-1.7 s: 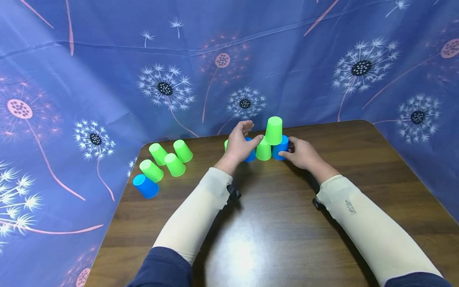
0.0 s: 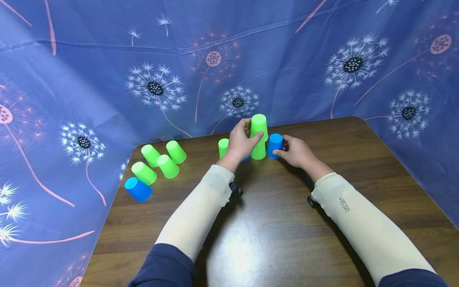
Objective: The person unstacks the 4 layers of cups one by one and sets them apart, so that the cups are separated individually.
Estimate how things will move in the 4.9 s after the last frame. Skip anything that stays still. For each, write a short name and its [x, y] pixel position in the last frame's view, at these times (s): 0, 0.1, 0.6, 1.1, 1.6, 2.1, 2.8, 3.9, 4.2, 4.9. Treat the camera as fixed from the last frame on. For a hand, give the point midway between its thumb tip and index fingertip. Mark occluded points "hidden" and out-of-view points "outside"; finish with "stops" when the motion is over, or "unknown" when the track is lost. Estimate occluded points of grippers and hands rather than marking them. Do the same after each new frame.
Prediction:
green plastic cup: [259, 128] [257, 127] [244, 131] [233, 137] [217, 143] [201, 154] [173, 177] [160, 182] stops
left hand: [262, 125] [259, 126] [247, 129] [235, 135] [219, 142] [204, 152] [175, 177] [162, 156] [196, 146] [227, 141]

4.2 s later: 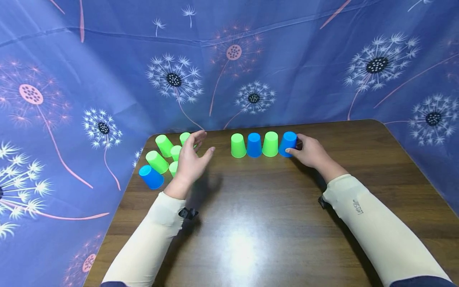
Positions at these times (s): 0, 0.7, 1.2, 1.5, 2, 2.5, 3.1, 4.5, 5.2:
green plastic cup: [238, 145] [239, 145] [239, 145] [237, 145] [228, 147] [212, 156] [205, 165] stops
left hand: [212, 139] [241, 137] [242, 138] [241, 138] [232, 140] [214, 150] [209, 158] [255, 136] [260, 137]

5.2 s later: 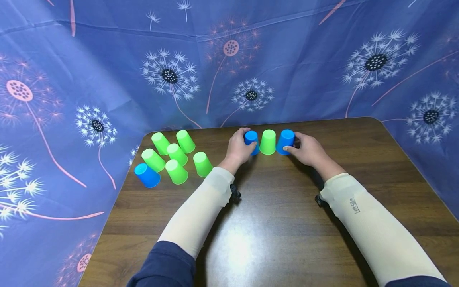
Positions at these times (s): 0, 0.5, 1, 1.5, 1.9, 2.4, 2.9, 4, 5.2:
blue plastic cup: [252, 143] [237, 139] [196, 144] [166, 166] [155, 183] [153, 190] stops
left hand: [257, 135] [240, 130] [195, 137] [165, 159] [152, 176] [152, 184] [152, 185] [225, 143] [268, 137]

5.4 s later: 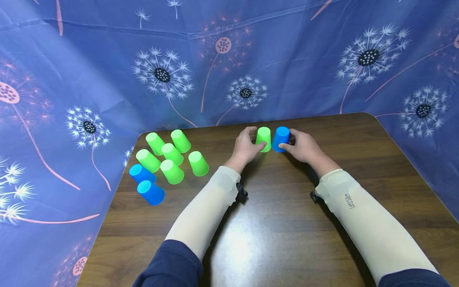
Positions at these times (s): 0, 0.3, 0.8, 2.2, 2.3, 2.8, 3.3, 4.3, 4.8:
green plastic cup: [263, 139] [264, 139] [263, 138] [225, 139] [224, 139] [215, 137] [201, 140] stops
left hand: [266, 134] [268, 134] [267, 134] [226, 135] [225, 135] [215, 134] [201, 135] [203, 125] [199, 131]

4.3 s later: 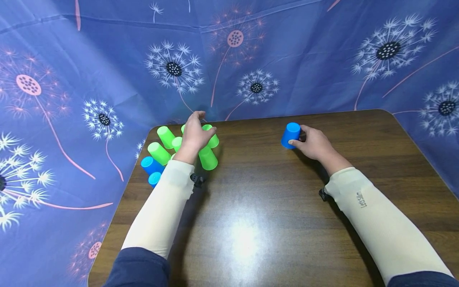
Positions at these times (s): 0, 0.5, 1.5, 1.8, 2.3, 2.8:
blue plastic cup: [291, 136] [291, 135] [260, 134] [239, 141] [223, 145] [223, 145]
left hand: [213, 120] [209, 126] stops
right hand: [300, 133] [299, 133] [267, 132] [245, 139] [228, 143] [228, 143]

